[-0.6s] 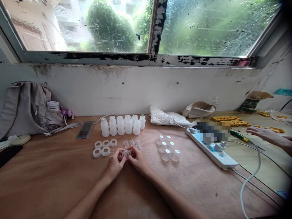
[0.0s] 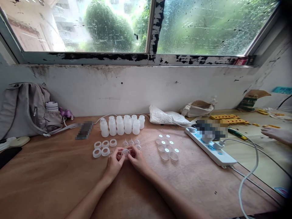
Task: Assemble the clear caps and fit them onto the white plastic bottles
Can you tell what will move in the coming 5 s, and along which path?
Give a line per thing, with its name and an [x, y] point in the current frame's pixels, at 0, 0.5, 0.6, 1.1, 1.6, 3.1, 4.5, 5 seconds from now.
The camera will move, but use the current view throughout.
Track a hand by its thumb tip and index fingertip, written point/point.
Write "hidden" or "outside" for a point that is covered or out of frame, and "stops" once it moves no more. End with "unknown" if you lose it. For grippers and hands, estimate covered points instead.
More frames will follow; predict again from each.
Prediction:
white plastic bottle: [136, 127] [136, 127] [136, 127] [136, 127] [136, 127] [136, 127] [132, 150] [133, 152]
white screw ring: [125, 154] [126, 153] [125, 154] [126, 157] [125, 156] [122, 156] [118, 147] [120, 150]
clear silicone nipple: [125, 152] [126, 152] [125, 153] [126, 155] [125, 154] [127, 155] [113, 147] [115, 149]
left hand: [125, 154]/[124, 151] [125, 156]/[125, 151] [125, 156]/[125, 152] [125, 154]/[125, 157] [124, 156]/[125, 154] [127, 158]/[126, 151] [115, 146]/[117, 146] [117, 147]/[118, 145]
right hand: [128, 154]/[125, 151] [128, 155]/[126, 151] [128, 155]/[126, 153] [128, 154]/[128, 156] [128, 154]/[126, 153] [130, 147]/[131, 150] [135, 156]/[136, 146] [134, 155]/[135, 149]

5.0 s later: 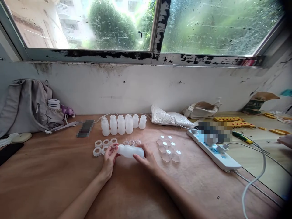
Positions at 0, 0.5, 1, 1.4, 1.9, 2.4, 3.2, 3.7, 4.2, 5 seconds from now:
white plastic bottle: [134, 152] [136, 155] [132, 155] [133, 155] [132, 154] [134, 151] [131, 159] [131, 158] [126, 169] [124, 158]
white screw ring: [121, 149] [123, 150] [121, 153] [121, 152] [122, 149] [124, 145] [120, 151] [120, 150] [117, 156] [122, 144]
clear silicone nipple: [116, 148] [118, 147] [116, 152] [117, 151] [117, 147] [120, 143] [116, 147] [116, 147] [118, 143] [121, 139]
left hand: [118, 147]/[118, 144] [120, 150]/[117, 141] [117, 147]/[118, 141] [120, 148]/[118, 145] [120, 149]/[117, 141] [122, 153]/[119, 143] [118, 149]/[119, 142] [119, 149]/[122, 144] [121, 155]/[120, 153] [119, 147]/[125, 147]
right hand: [135, 155]/[136, 149] [139, 147]/[136, 159] [136, 150]/[136, 154] [136, 152]/[136, 153] [138, 148]/[137, 153] [140, 146]/[139, 149] [135, 150]/[129, 159] [135, 150]/[129, 159] [125, 171]/[123, 169] [138, 155]/[136, 157]

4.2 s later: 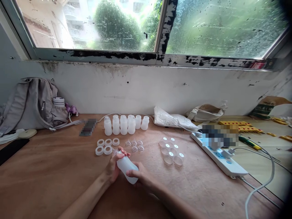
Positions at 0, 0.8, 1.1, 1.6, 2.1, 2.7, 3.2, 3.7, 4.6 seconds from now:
white plastic bottle: [128, 169] [127, 159] [123, 158] [124, 163] [124, 164] [126, 165] [128, 165] [130, 162] [129, 166]
white screw ring: [120, 156] [125, 144] [124, 144] [130, 151] [132, 155] [136, 156] [139, 160] [139, 161] [138, 167]
clear silicone nipple: [121, 143] [124, 139] [125, 139] [133, 146] [136, 151] [140, 152] [143, 158] [144, 161] [143, 167]
clear dome cap: [168, 158] [168, 158] [168, 158] [153, 146] [142, 149] [140, 152] [142, 158] [144, 161] [143, 167]
left hand: [124, 155]/[123, 153] [122, 147]/[128, 148] [120, 146]/[127, 148] [126, 151]/[126, 150] [130, 157]/[129, 153] [133, 160]/[131, 155] [135, 164]/[133, 158] [137, 168]/[136, 159] [125, 154]/[127, 158]
right hand: [127, 172]/[125, 169] [141, 156]/[138, 157] [170, 153]/[166, 150] [158, 144]/[156, 141] [145, 145]/[144, 145] [144, 150]/[142, 149] [146, 155]/[145, 155] [142, 143]/[137, 157] [138, 151]/[137, 161]

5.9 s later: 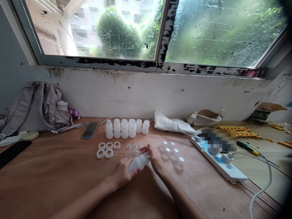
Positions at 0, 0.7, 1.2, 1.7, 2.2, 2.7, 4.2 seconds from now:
white plastic bottle: [136, 164] [131, 160] [145, 135] [141, 131] stops
white screw ring: [143, 159] [132, 152] [151, 131] [142, 126] stops
clear silicone nipple: [147, 156] [133, 147] [154, 128] [142, 122] stops
clear dome cap: [147, 157] [133, 149] [154, 129] [142, 123] stops
white screw ring: [109, 153] [109, 153] [109, 153] [109, 153] [110, 153] [123, 158] [131, 161]
clear silicone nipple: [141, 152] [141, 152] [141, 152] [141, 152] [141, 152] [141, 151] [131, 160]
left hand: [139, 169]/[137, 165] [135, 169]/[131, 159] [131, 165]/[130, 154] [119, 155]/[120, 148] [115, 153]/[115, 146] [126, 162]/[127, 154] [131, 164]/[131, 157]
right hand: [148, 145]/[140, 151] [133, 162]/[132, 157] [142, 140]/[144, 137] [141, 136]/[143, 133] [147, 136]/[146, 135] [143, 153]/[142, 150] [133, 162]/[132, 158]

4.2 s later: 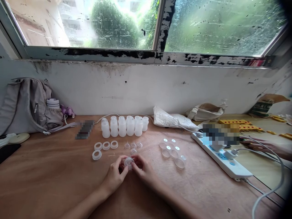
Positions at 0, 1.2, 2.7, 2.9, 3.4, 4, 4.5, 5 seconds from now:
white screw ring: [129, 162] [128, 168] [128, 168] [128, 168] [128, 169] [128, 168] stops
left hand: [129, 165]/[130, 158] [127, 165]/[130, 166] [128, 164]/[127, 167] [128, 164]/[127, 168] [128, 165]/[127, 169] [127, 167]/[128, 166] [128, 168]/[128, 164] [124, 165]/[126, 161]
right hand: [131, 163]/[130, 159] [130, 166]/[131, 168] [130, 163]/[126, 164] [129, 164]/[126, 165] [129, 166]/[128, 168] [131, 168]/[130, 167] [131, 168]/[130, 167] [132, 160]/[130, 161]

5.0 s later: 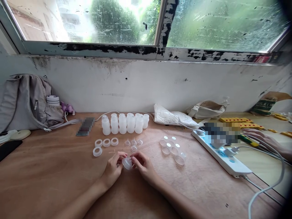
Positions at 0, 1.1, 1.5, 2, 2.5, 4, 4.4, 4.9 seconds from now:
white plastic bottle: [146, 121] [146, 121] [146, 121] [146, 123] [143, 149] [140, 155] [139, 160] [138, 160]
white screw ring: [127, 163] [126, 159] [123, 155] [123, 153] [124, 153] stops
clear silicone nipple: [129, 161] [131, 158] [123, 154] [122, 152] [119, 154] [120, 151] stops
left hand: [124, 161]/[126, 158] [128, 164]/[127, 153] [124, 158]/[125, 151] [123, 156]/[125, 149] [125, 156]/[121, 153] [123, 155]/[123, 147] [123, 155]/[124, 149] [122, 153]/[125, 148]
right hand: [132, 157]/[130, 158] [135, 155]/[134, 158] [143, 139]/[144, 131] [148, 121]/[148, 119] [144, 145]/[149, 137] [138, 161]/[137, 150] [138, 156]/[136, 155] [138, 158]/[136, 155]

